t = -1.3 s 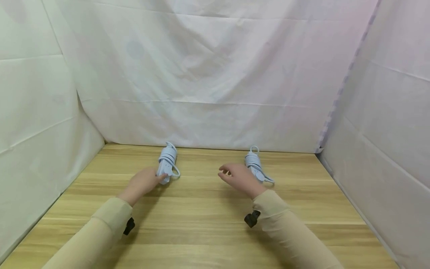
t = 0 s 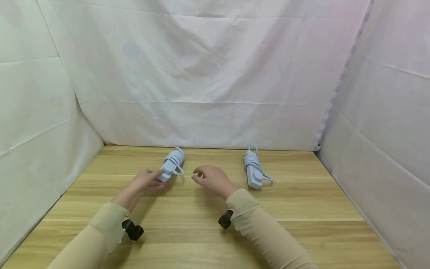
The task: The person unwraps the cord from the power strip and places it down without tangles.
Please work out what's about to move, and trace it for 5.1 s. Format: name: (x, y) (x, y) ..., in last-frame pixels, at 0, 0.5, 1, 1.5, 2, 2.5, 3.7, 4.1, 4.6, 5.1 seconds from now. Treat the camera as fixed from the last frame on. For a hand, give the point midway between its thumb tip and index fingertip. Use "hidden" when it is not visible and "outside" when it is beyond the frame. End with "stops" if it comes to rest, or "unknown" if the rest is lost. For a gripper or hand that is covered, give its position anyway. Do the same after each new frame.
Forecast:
light blue power strip with cord: (171, 164) (184, 162) (193, 162) (199, 167) (199, 170) (193, 176) (191, 179) (191, 180) (190, 177) (187, 171)
left hand: (162, 175) (170, 174) (176, 174) (182, 176) (189, 172) (191, 179) (191, 182) (193, 181) (191, 181) (183, 174)
right hand: (192, 177) (184, 176) (183, 173) (187, 178) (191, 175) (188, 178) (188, 182) (190, 182) (194, 180) (202, 180)

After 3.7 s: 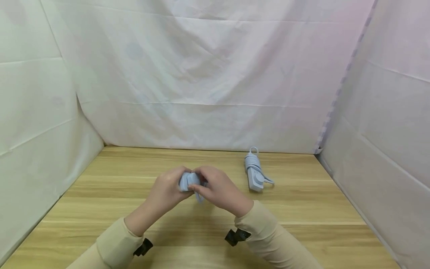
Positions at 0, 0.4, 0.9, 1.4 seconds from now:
light blue power strip with cord: (192, 181) (193, 182) (191, 179) (189, 172)
left hand: (193, 183) (195, 183) (193, 182) (184, 176)
right hand: (190, 184) (192, 184) (195, 182) (203, 181)

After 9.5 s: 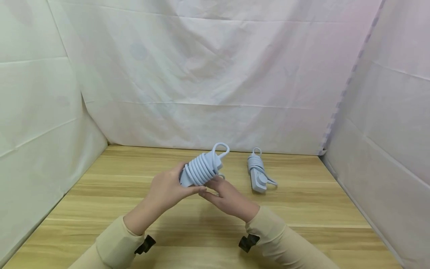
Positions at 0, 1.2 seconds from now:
light blue power strip with cord: (197, 172) (188, 181)
left hand: (197, 178) (184, 192)
right hand: (196, 188) (210, 194)

